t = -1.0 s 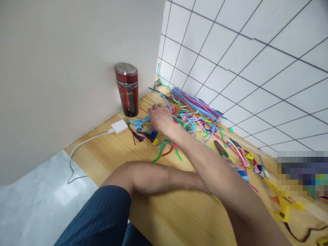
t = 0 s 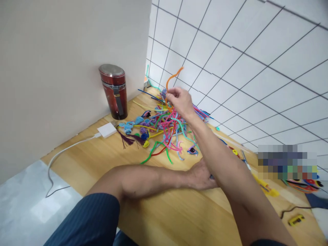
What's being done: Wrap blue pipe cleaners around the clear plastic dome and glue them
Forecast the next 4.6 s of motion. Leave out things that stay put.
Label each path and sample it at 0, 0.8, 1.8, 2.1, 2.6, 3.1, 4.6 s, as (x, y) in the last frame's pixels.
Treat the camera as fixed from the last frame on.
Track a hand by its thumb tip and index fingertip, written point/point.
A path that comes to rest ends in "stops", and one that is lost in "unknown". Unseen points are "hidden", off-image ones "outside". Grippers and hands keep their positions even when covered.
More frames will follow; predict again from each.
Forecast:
orange pipe cleaner: (169, 81) (287, 93) (198, 100) hidden hidden hidden hidden
tangle of multicolored pipe cleaners: (169, 125) (173, 125) (173, 126) (175, 126) (183, 121) (179, 123) (186, 117)
right hand: (166, 95)/(164, 95) (244, 89)/(243, 89) (186, 123)/(187, 116) (180, 112)/(179, 113) (204, 92)/(202, 86) (202, 105)/(206, 97) (209, 110)/(215, 114)

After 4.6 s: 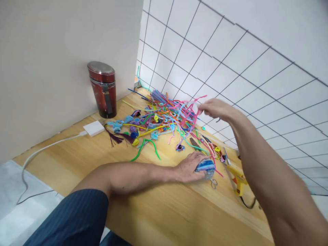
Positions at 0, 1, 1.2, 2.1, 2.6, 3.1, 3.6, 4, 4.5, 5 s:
light blue pipe cleaner: hidden hidden hidden (232, 180) (225, 203) (225, 198) (226, 198) (234, 207) (239, 174) (238, 166)
tangle of multicolored pipe cleaners: (174, 116) (175, 118) (171, 118) (163, 117) stops
right hand: (194, 110)/(199, 114) (199, 109)/(202, 114) (197, 107)/(196, 113) (242, 200)/(234, 199) (239, 205)/(232, 200) (235, 201)/(233, 206) (209, 205)/(218, 216) (230, 228)/(226, 231) (228, 180)/(222, 177) (222, 172)/(223, 174)

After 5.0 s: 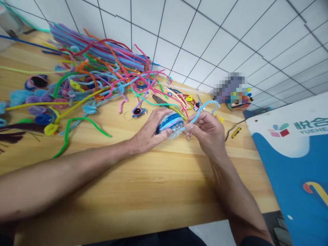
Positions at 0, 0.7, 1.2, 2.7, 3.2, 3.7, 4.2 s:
light blue pipe cleaner: (203, 107) (223, 129) (220, 158) (217, 150) (211, 149) (214, 151) (215, 155)
right hand: (183, 123)/(189, 123) (176, 121)/(183, 125) (178, 122)/(183, 126) (176, 124)/(181, 125) (177, 124)/(180, 125) (176, 125)/(180, 127) (176, 127)/(179, 128)

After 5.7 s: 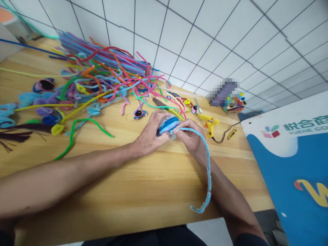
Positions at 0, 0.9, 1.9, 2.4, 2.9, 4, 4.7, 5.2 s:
light blue pipe cleaner: (208, 154) (208, 151) (218, 148) (214, 152) (214, 146) (213, 142) (221, 143) (214, 145)
right hand: (174, 130)/(177, 131) (173, 128)/(180, 122) (175, 126)/(178, 129) (173, 128)/(177, 126) (170, 130)/(175, 117) (174, 126)/(176, 115) (174, 125)/(175, 115) (174, 127)/(176, 121)

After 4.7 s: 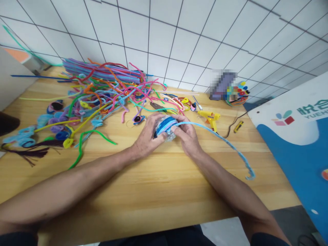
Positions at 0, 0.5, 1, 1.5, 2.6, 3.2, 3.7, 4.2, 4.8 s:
light blue pipe cleaner: (220, 137) (212, 141) (213, 145) (211, 144) (219, 141) (206, 147) (213, 140) (211, 140) (207, 153)
right hand: (170, 126)/(172, 116) (170, 128)/(172, 122) (171, 127)/(175, 130) (170, 128)/(173, 128) (173, 126)/(176, 126) (170, 131)/(174, 129) stops

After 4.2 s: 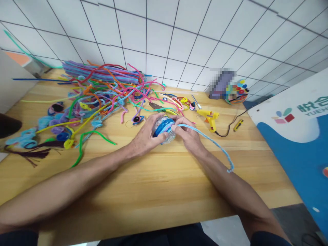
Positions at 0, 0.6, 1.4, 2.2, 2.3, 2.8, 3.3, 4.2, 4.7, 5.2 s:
light blue pipe cleaner: (210, 139) (205, 151) (206, 142) (205, 142) (209, 139) (206, 139) (199, 156) (200, 149) (208, 136) (208, 135)
yellow hot glue gun: (211, 118) (211, 118) (211, 118) (211, 118) (211, 118) (211, 118) (211, 118) (209, 116) (197, 138) (194, 143)
right hand: (169, 125)/(175, 129) (170, 128)/(174, 131) (171, 127)/(173, 129) (169, 129)/(174, 130) (168, 130)/(174, 130) (170, 128)/(175, 128) (172, 128)/(174, 127) (205, 122)/(207, 120) (193, 139)/(189, 134) (192, 141)/(188, 134)

